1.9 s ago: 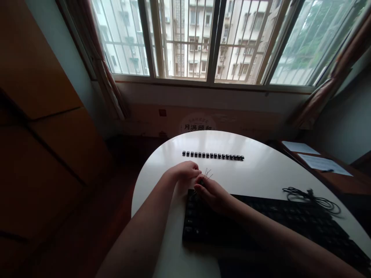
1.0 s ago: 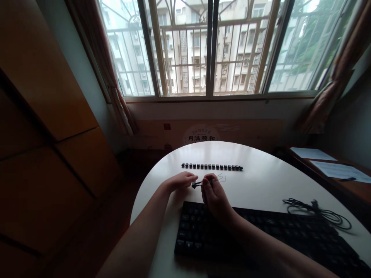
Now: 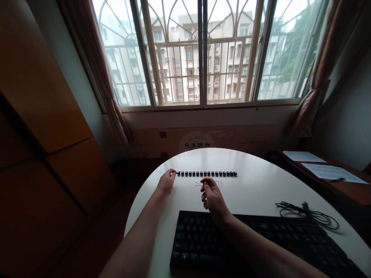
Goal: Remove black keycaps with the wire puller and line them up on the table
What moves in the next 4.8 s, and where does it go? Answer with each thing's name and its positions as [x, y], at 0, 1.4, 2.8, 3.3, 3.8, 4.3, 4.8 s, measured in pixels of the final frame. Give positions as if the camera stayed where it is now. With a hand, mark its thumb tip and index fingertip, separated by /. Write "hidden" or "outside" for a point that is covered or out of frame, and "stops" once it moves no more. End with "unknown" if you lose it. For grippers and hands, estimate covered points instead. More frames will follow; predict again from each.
wire keycap puller: [208, 184] [202, 188] [200, 190] [200, 191] [200, 191] [197, 197] [194, 201]
right hand: [202, 183]/[201, 183] [197, 189]/[194, 189] [195, 191]/[192, 193] [195, 191]/[192, 193] [195, 190]/[193, 191] [194, 194]/[193, 205] [187, 203]/[190, 211]

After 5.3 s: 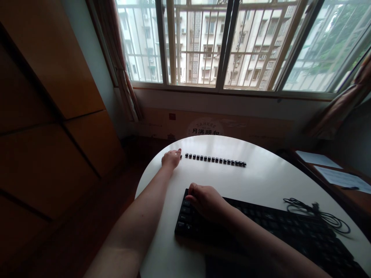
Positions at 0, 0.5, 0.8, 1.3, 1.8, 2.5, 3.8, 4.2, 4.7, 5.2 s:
wire keycap puller: [193, 193] [210, 176] [219, 169] [222, 168] [219, 168] [216, 169] stops
black keycap: hidden [195, 181] [205, 165] [204, 159] [195, 159] [186, 160] [185, 161] [185, 161] [185, 160] [184, 158]
left hand: [180, 149]/[178, 155] [179, 148]/[179, 151] [204, 157]/[204, 160] [201, 158]/[205, 160] [181, 149]/[179, 146] [186, 163]/[189, 162] [180, 157]/[182, 155] [180, 158]/[182, 153] [185, 161]/[186, 158] [183, 159]/[185, 157]
right hand: [187, 197]/[192, 198] [210, 170]/[206, 178] [216, 165]/[213, 166] [219, 164]/[217, 165] [216, 165]/[214, 166] [212, 167]/[211, 167] stops

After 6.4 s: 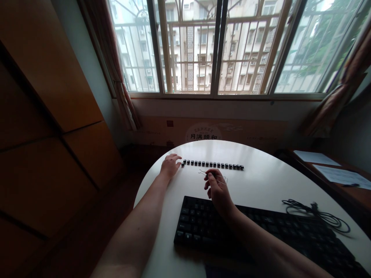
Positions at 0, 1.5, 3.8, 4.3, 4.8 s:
wire keycap puller: [213, 175] [203, 183] [213, 174] [216, 174] [218, 174]
left hand: [180, 162]/[182, 159] [203, 177]/[197, 182] [200, 171]/[195, 177] [205, 177]/[201, 177] [199, 167]/[200, 167]
right hand: [208, 174]/[206, 175] [197, 186]/[199, 195] [212, 170]/[209, 174] unknown

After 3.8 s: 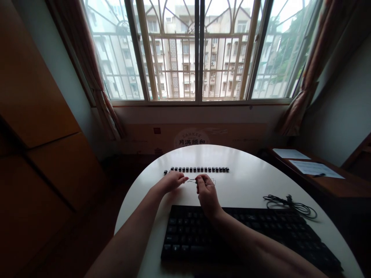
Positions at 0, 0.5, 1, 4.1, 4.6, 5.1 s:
black keycap: hidden [190, 180] [190, 183] hidden [167, 172] [167, 173]
left hand: [188, 178]/[184, 185] [193, 184]/[190, 184] [187, 175]/[188, 175] [167, 171]/[168, 166] [165, 173]/[168, 170] [167, 174]/[169, 170]

